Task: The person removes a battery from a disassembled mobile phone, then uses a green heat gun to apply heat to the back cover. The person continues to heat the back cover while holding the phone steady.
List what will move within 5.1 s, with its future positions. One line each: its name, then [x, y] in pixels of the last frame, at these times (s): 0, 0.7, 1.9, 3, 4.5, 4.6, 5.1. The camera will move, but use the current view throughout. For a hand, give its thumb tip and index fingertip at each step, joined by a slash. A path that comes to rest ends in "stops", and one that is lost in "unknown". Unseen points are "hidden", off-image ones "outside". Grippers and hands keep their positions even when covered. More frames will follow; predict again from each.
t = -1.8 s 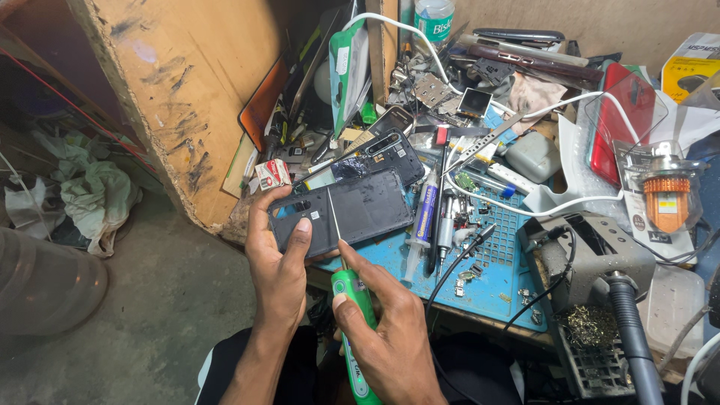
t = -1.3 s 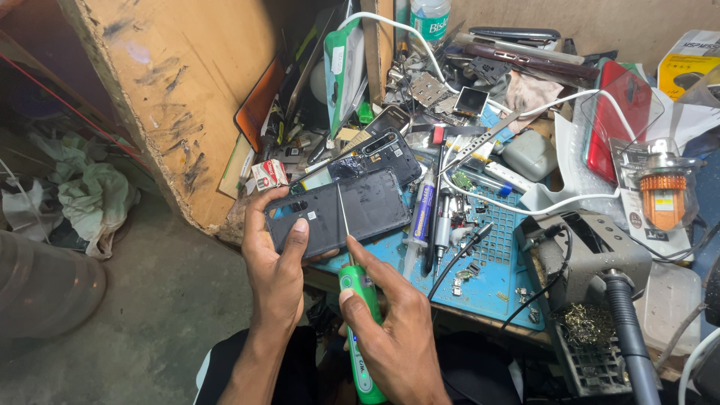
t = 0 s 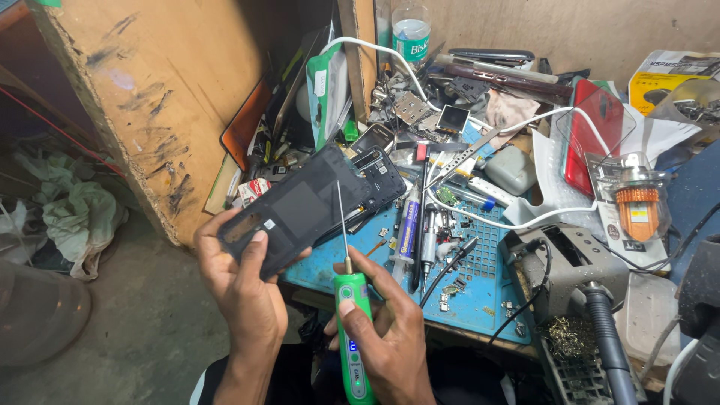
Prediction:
black phone back cover: [295, 210] [335, 240] [326, 219] [313, 216] [327, 228] stops
green electric tool with metal rod: [353, 326] [350, 325] [349, 325] [350, 333] [346, 340] stops
left hand: [260, 235]/[236, 211] [305, 245]/[303, 228] [312, 249]/[304, 222] [273, 233]/[294, 215] [278, 229]/[287, 218] stops
right hand: [345, 305]/[351, 254] [341, 297]/[343, 249] [336, 303]/[340, 251] [336, 313]/[337, 254] [327, 333]/[319, 267] stops

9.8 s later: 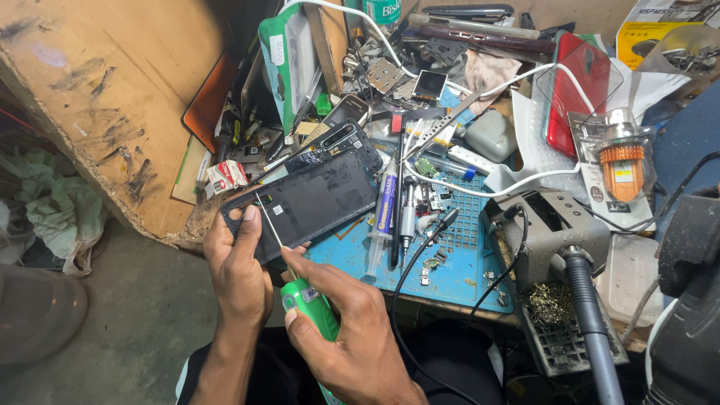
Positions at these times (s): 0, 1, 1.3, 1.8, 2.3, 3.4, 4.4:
right hand: [296, 321]/[289, 251] [298, 315]/[297, 247] [293, 319]/[288, 251] [294, 318]/[299, 248] [294, 317]/[299, 249] [297, 310]/[294, 245] [301, 306]/[303, 240]

